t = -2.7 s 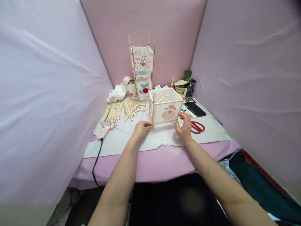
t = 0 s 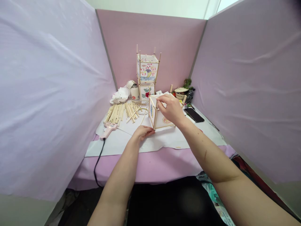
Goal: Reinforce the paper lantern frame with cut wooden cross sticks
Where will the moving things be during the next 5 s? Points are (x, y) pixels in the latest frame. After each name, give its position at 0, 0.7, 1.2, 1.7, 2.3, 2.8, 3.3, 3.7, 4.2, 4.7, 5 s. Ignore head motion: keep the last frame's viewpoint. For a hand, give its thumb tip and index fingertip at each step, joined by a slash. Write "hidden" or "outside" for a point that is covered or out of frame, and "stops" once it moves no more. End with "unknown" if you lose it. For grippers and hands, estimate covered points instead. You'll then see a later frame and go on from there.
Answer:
left hand: (153, 129)/(154, 130) (155, 132)/(155, 132) (156, 130)/(154, 131) (156, 130)/(155, 131) (153, 131)/(154, 129) (153, 129)/(154, 126) (150, 125)/(148, 116) (152, 126)/(153, 121) (152, 126)/(152, 124) (152, 129)/(151, 123) (151, 127)/(150, 118)
right hand: (159, 101)/(155, 103) (159, 101)/(155, 103) (159, 101)/(155, 103) (159, 101)/(155, 102) (158, 104)/(155, 103) (168, 104)/(170, 100) (177, 125)/(181, 120) (175, 129)/(175, 128) (176, 126)/(175, 126) (176, 126)/(174, 122) (175, 127)/(173, 122)

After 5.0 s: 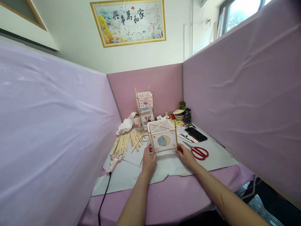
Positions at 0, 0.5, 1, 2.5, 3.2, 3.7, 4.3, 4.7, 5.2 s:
paper lantern with moon drawing: (163, 136) (163, 137) (163, 136) (170, 146) (169, 146) (168, 145) (168, 144) (164, 136) (164, 137)
wooden cross stick: (159, 126) (159, 126) (159, 126) (166, 131) (165, 131) (168, 113) (201, 134) (185, 124) (192, 131)
left hand: (154, 154)/(152, 145) (149, 135)/(151, 131) (149, 133)/(151, 134) (154, 129)/(155, 131) (153, 129)/(152, 130) (151, 131)/(152, 130) (151, 132)/(152, 130) (149, 130)/(148, 129) (150, 142)/(151, 139)
right hand: (177, 151)/(175, 145) (179, 150)/(176, 147) (179, 149)/(175, 147) (157, 131)/(157, 133) (156, 131)/(156, 133) (160, 106)/(159, 108) (188, 124)/(190, 122) (176, 118)/(179, 121) (182, 122)/(182, 125)

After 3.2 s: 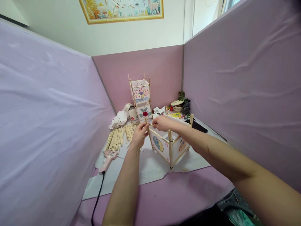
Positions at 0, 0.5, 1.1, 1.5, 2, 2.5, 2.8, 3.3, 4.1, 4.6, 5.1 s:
paper lantern with moon drawing: (169, 143) (167, 142) (168, 140) (163, 131) (163, 132) (164, 130) (162, 130) stops
wooden cross stick: (165, 126) (171, 105) (208, 129) (187, 118) (194, 125) (186, 150) (186, 148) (185, 157) (175, 148) (174, 151) (174, 151)
wooden cross stick: (163, 123) (163, 123) (163, 123) (163, 123) (163, 123) (163, 123) (163, 123) (163, 123) (163, 123) (155, 122) (160, 111)
left hand: (150, 124)/(150, 125) (148, 126)/(149, 124) (148, 128)/(148, 125) (145, 125)/(145, 124) (147, 138)/(148, 134) (151, 149)/(153, 146) (155, 150)/(154, 147) (154, 149)/(154, 147) (154, 148)/(154, 147) (152, 147)/(147, 143) (172, 129)/(172, 123)
right hand: (154, 126)/(154, 129) (160, 95)/(158, 98) (193, 117)/(194, 116) (177, 110)/(180, 114) (183, 115)/(182, 118) (179, 143)/(179, 143) (179, 141)/(180, 140) (177, 138)/(174, 139) (169, 146)/(167, 148) (166, 125)/(164, 125) unknown

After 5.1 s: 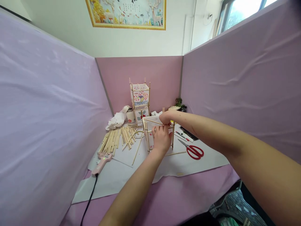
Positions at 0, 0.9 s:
wooden cross stick: (160, 115) (166, 103)
left hand: (170, 133)/(169, 127) (145, 125)/(141, 123)

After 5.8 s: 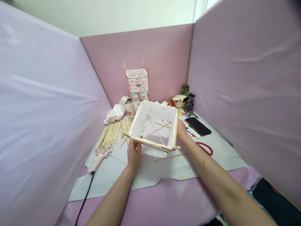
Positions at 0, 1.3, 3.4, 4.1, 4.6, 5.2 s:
paper lantern with moon drawing: (154, 127) (156, 136) (155, 136) (156, 135) (156, 135) (133, 123)
wooden cross stick: (170, 156) (168, 82) hidden (157, 125) stops
left hand: (140, 142)/(139, 140) (144, 148)/(144, 146) (144, 148)/(145, 145) (139, 146)/(138, 142) (143, 145)/(144, 144) (125, 140)/(124, 138)
right hand: (169, 126)/(170, 122) (170, 99)/(170, 97) unknown

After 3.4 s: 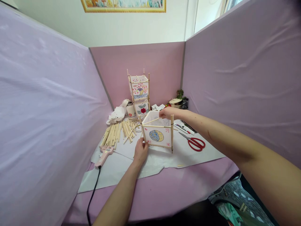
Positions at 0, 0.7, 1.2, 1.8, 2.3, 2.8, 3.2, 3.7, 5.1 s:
paper lantern with moon drawing: (158, 131) (158, 130) (159, 129) (139, 119) (132, 118) (163, 130) (164, 131) (161, 131) (166, 130)
wooden cross stick: (166, 124) (166, 124) (166, 124) (166, 124) (165, 127) (184, 103) (171, 83) (151, 106) (162, 117)
left hand: (148, 142)/(148, 140) (144, 140)/(142, 137) (147, 139)/(148, 138) (132, 134)/(131, 133) (127, 135)/(126, 134) (151, 142)/(151, 143) (156, 146)/(154, 149) (155, 146)/(153, 150) (151, 115)/(150, 113)

